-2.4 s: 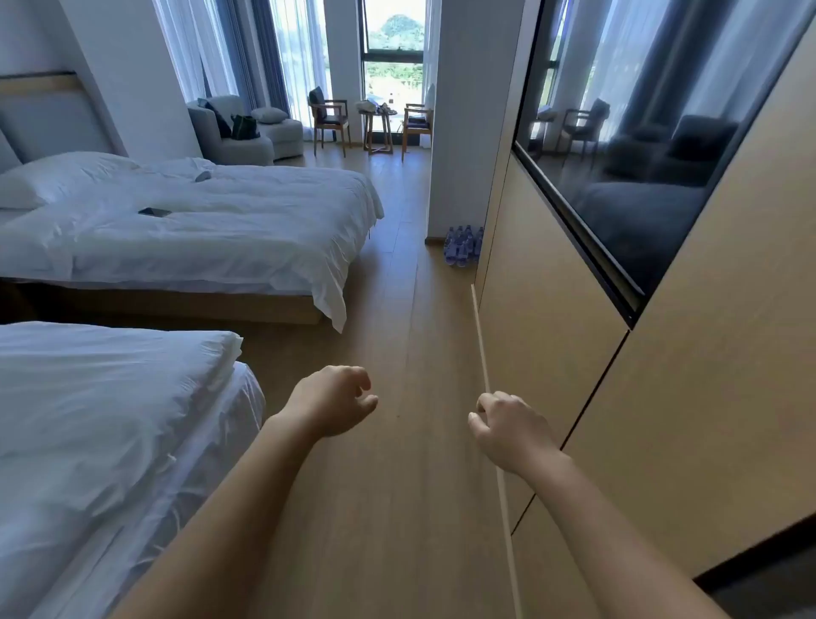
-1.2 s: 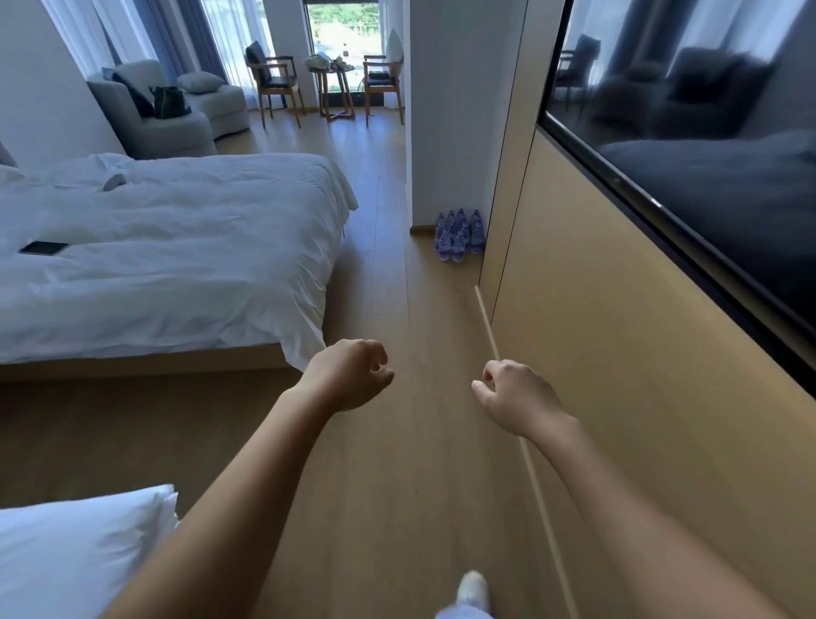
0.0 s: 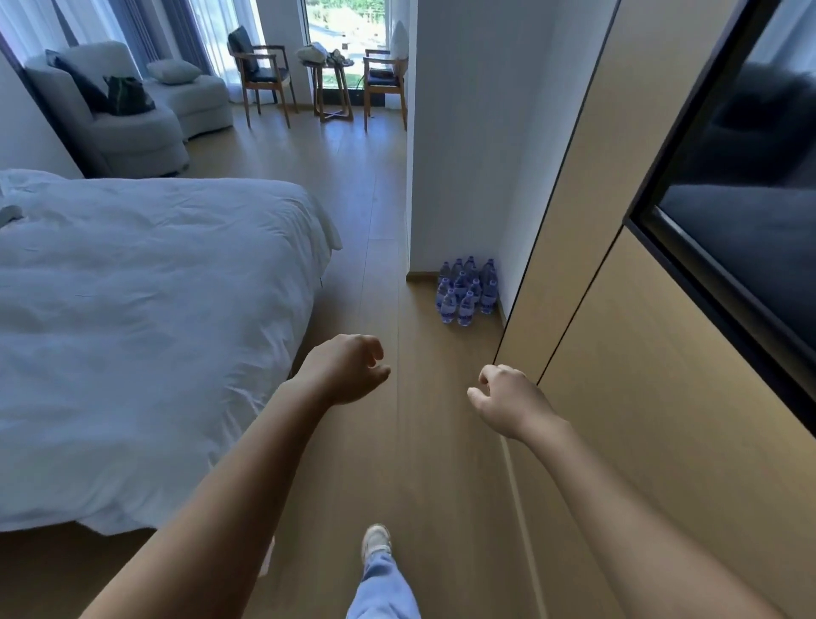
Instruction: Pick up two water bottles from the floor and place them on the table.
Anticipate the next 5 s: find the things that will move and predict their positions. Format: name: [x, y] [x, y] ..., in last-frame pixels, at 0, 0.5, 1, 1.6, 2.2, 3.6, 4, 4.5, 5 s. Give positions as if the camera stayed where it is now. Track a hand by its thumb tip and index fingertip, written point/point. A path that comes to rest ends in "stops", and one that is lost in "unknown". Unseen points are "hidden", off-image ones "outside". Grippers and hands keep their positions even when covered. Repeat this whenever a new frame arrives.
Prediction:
clear water bottle with purple cap: [449, 308] [449, 308] [449, 308] [449, 308] [449, 308] [453, 307] [454, 307] [449, 273] [429, 184]
clear water bottle with purple cap: [467, 309] [467, 309] [467, 309] [467, 309] [467, 309] [467, 308] [466, 310] [465, 272] [447, 181]
left hand: [390, 364]/[382, 358] [382, 247]/[377, 247] [402, 214]/[399, 216] [434, 185]/[431, 190] [448, 186]/[446, 191] [455, 294]/[453, 292] [455, 294]/[454, 292] [452, 256]/[449, 254] [430, 160]/[428, 160]
right hand: [469, 382]/[480, 384] [437, 276]/[446, 282] [445, 237]/[452, 244] [467, 205]/[471, 210] [468, 209]/[470, 212] [470, 295]/[472, 294] [470, 297]/[472, 295] [465, 254]/[471, 255] [449, 158]/[452, 156]

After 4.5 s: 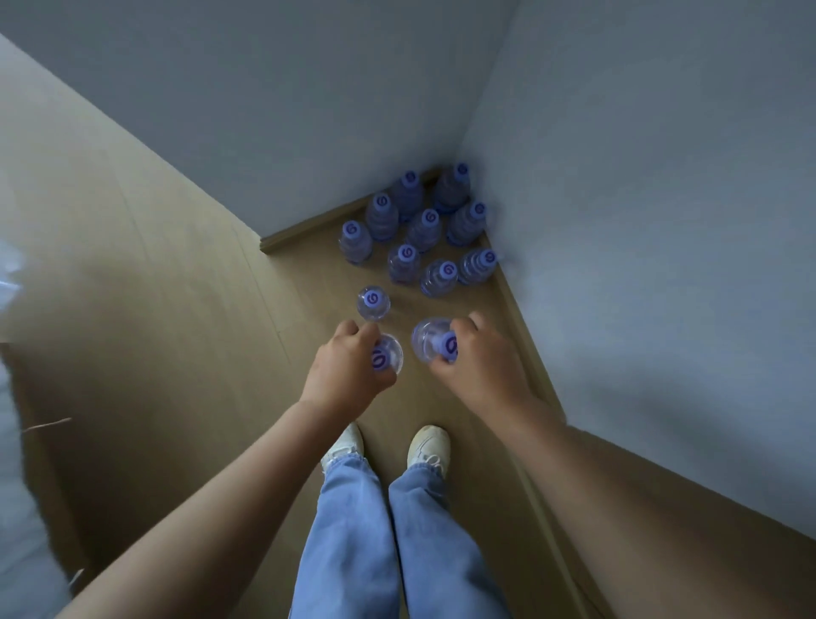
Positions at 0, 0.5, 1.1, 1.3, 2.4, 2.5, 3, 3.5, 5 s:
clear water bottle with purple cap: [388, 355] [98, 368] hidden hidden hidden hidden hidden hidden outside
clear water bottle with purple cap: [433, 341] [212, 334] hidden hidden hidden hidden hidden hidden hidden

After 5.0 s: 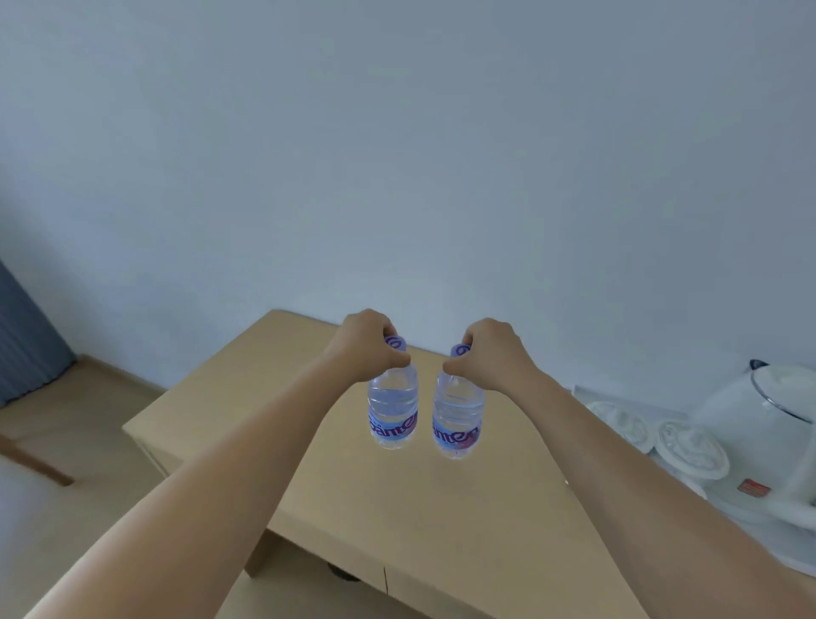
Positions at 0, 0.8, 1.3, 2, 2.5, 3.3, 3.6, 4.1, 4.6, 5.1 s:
clear water bottle with purple cap: [393, 398] [435, 391] [437, 387] [428, 367] [428, 367] hidden hidden hidden hidden hidden
clear water bottle with purple cap: [458, 407] [472, 390] [476, 387] [470, 367] [470, 367] hidden hidden hidden hidden hidden
left hand: [400, 356]/[390, 352] [435, 327]/[431, 322] [434, 320]/[429, 307] [509, 404]/[512, 396] outside unknown
right hand: [457, 366]/[478, 351] [464, 336]/[474, 332] [467, 331]/[476, 333] [551, 434]/[559, 446] outside unknown

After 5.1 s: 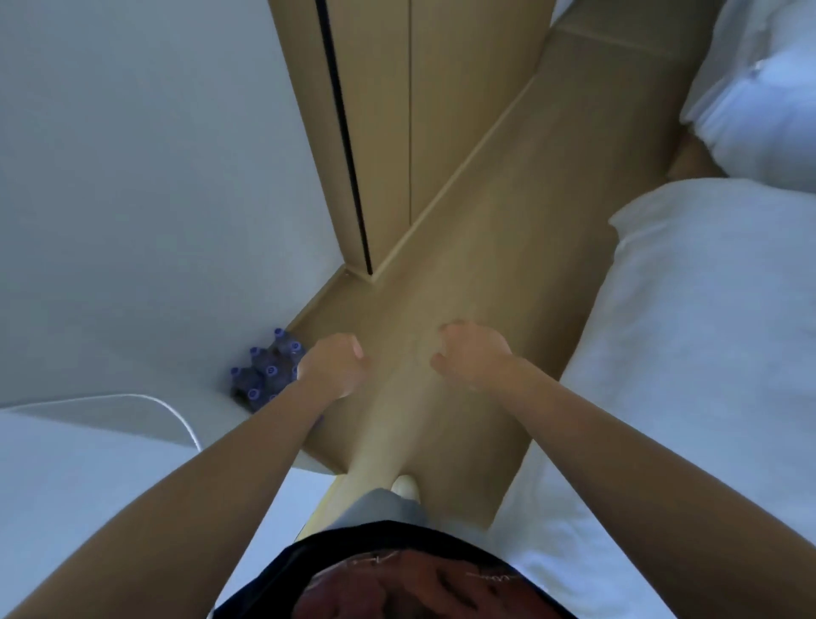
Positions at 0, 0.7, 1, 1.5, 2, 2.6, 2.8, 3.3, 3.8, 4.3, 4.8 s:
clear water bottle with purple cap: hidden [339, 382] [339, 382] [339, 382] [339, 382] [339, 382] [339, 382] [337, 381] [339, 381] [342, 374] [344, 341]
clear water bottle with purple cap: hidden hidden [304, 356] [304, 356] [304, 356] [304, 356] [304, 356] [304, 356] [305, 359] [324, 346] [328, 307]
left hand: [361, 362]/[356, 365] [349, 291]/[351, 297] [357, 293]/[360, 301] [325, 280]/[329, 286] [307, 297]/[307, 302] [330, 339]/[326, 353] [330, 347]/[323, 362] [338, 357]/[322, 374] [337, 371]/[324, 380] [338, 360]/[330, 371] [335, 319]/[331, 331]
right hand: [436, 350]/[441, 339] [412, 242]/[421, 242] [403, 232]/[401, 233] [346, 227]/[338, 227] [306, 251]/[294, 255] [306, 306]/[296, 308] [307, 321]/[297, 323] [307, 342]/[287, 347] [305, 346]/[293, 354] [317, 332]/[310, 342] [320, 295]/[316, 300]

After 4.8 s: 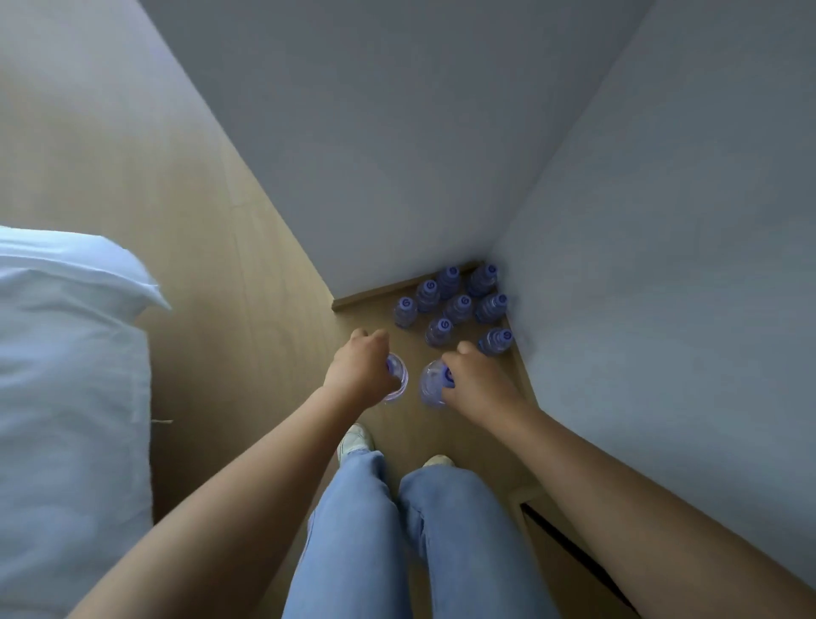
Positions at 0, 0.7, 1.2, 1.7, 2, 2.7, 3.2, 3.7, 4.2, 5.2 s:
clear water bottle with purple cap: [394, 376] outside outside outside outside outside outside outside outside outside
clear water bottle with purple cap: [436, 384] outside hidden outside outside outside outside outside outside outside
left hand: [391, 373]/[381, 356] outside unknown
right hand: [441, 379]/[446, 371] outside unknown

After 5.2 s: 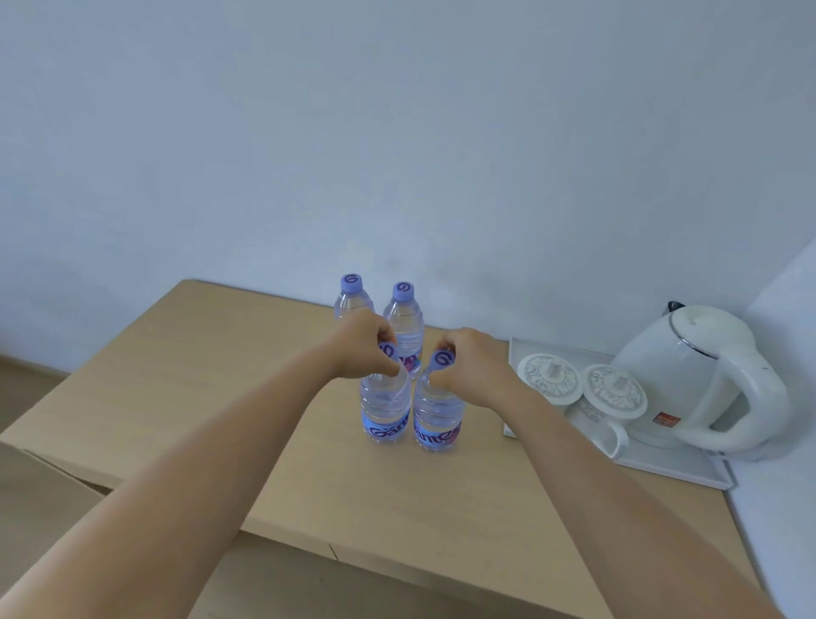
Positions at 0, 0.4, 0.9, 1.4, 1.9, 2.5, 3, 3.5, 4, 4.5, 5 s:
left hand: [396, 369]/[391, 352] [396, 363]/[387, 348] [432, 334]/[425, 333] [633, 444]/[626, 436] outside outside outside outside outside outside outside
right hand: [430, 374]/[441, 365] [437, 368]/[442, 359] [455, 349]/[468, 357] [662, 470]/[681, 489] outside unknown

